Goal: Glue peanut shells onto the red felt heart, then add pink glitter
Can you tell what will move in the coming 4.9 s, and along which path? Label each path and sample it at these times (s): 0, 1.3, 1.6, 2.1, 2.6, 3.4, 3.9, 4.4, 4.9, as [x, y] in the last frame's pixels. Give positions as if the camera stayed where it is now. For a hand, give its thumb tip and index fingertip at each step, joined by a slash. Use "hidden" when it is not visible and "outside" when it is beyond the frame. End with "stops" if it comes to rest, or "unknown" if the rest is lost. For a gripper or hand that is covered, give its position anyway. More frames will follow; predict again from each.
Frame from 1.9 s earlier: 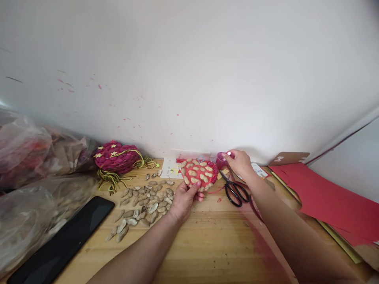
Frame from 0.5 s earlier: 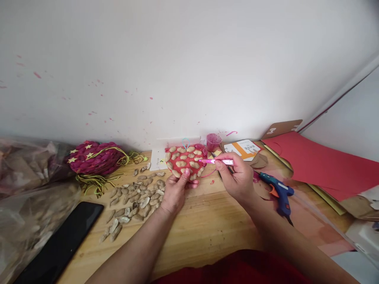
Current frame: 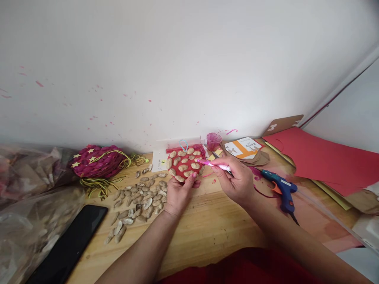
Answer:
pink and white brush pen: [213, 165] [214, 163] [214, 163] [212, 165] [211, 165] [211, 166] [213, 165] [219, 158] [217, 160]
right hand: [214, 166]/[210, 164] [214, 165]/[211, 163] [214, 165]/[210, 164] [212, 167]/[209, 167] [212, 167]/[209, 167] [211, 168]/[208, 167] [213, 165]/[211, 165] [220, 157]/[218, 157] [219, 157]/[218, 158]

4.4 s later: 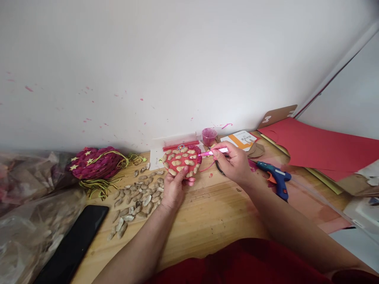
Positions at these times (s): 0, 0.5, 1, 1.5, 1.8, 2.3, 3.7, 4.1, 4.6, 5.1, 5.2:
pink and white brush pen: [213, 152] [212, 154] [214, 152] [213, 154] [213, 154] [213, 153] [207, 159] stops
right hand: [213, 151]/[212, 152] [213, 151]/[212, 153] [214, 151]/[213, 152] [214, 150]/[214, 152] [214, 151]/[214, 152] [213, 153]/[211, 153] [207, 159]/[205, 160] stops

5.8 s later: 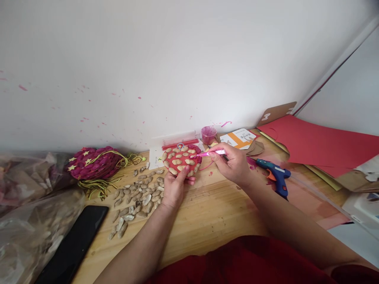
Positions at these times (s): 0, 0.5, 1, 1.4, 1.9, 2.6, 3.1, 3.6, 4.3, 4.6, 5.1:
right hand: [210, 154]/[208, 154] [212, 151]/[210, 151] [212, 151]/[210, 152] [210, 153]/[208, 152] [211, 153]/[208, 153] [212, 152]/[210, 152] [212, 151]/[210, 151] [214, 149]/[213, 149] [215, 147]/[214, 148] stops

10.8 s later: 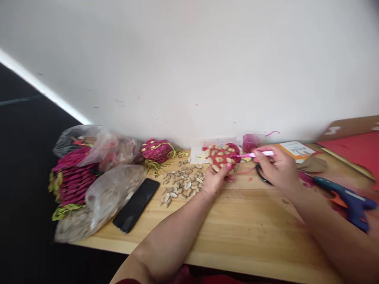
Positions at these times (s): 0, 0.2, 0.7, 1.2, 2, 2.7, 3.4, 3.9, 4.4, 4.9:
pink and white brush pen: [253, 155] [251, 155] [255, 152] [254, 154] [252, 135] [255, 133] [261, 153] [255, 156] [256, 155] [262, 152]
left hand: [231, 163]/[228, 164] [232, 163]/[226, 161] [232, 165]/[222, 157] [232, 164]/[222, 158] [230, 162]/[223, 160] [229, 162]/[224, 161] [235, 166]/[229, 162] [237, 168]/[230, 167] [238, 166]/[229, 161] [235, 166]/[228, 159]
right hand: [253, 152]/[253, 152] [254, 152]/[252, 153] [256, 151]/[254, 152] [256, 152]/[253, 153] [248, 136]/[249, 136] [252, 131]/[254, 133] [261, 149]/[261, 152] [255, 154]/[256, 156] [258, 152]/[257, 154] [261, 150]/[261, 153]

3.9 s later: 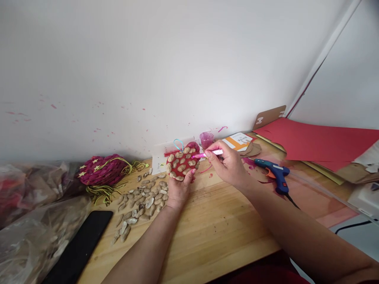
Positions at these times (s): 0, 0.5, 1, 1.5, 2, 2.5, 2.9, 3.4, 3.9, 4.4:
left hand: [197, 168]/[191, 168] [196, 166]/[190, 162] [194, 167]/[189, 161] [193, 167]/[186, 160] [193, 167]/[186, 161] [193, 167]/[187, 162] [195, 168]/[190, 163] [197, 168]/[192, 166] stops

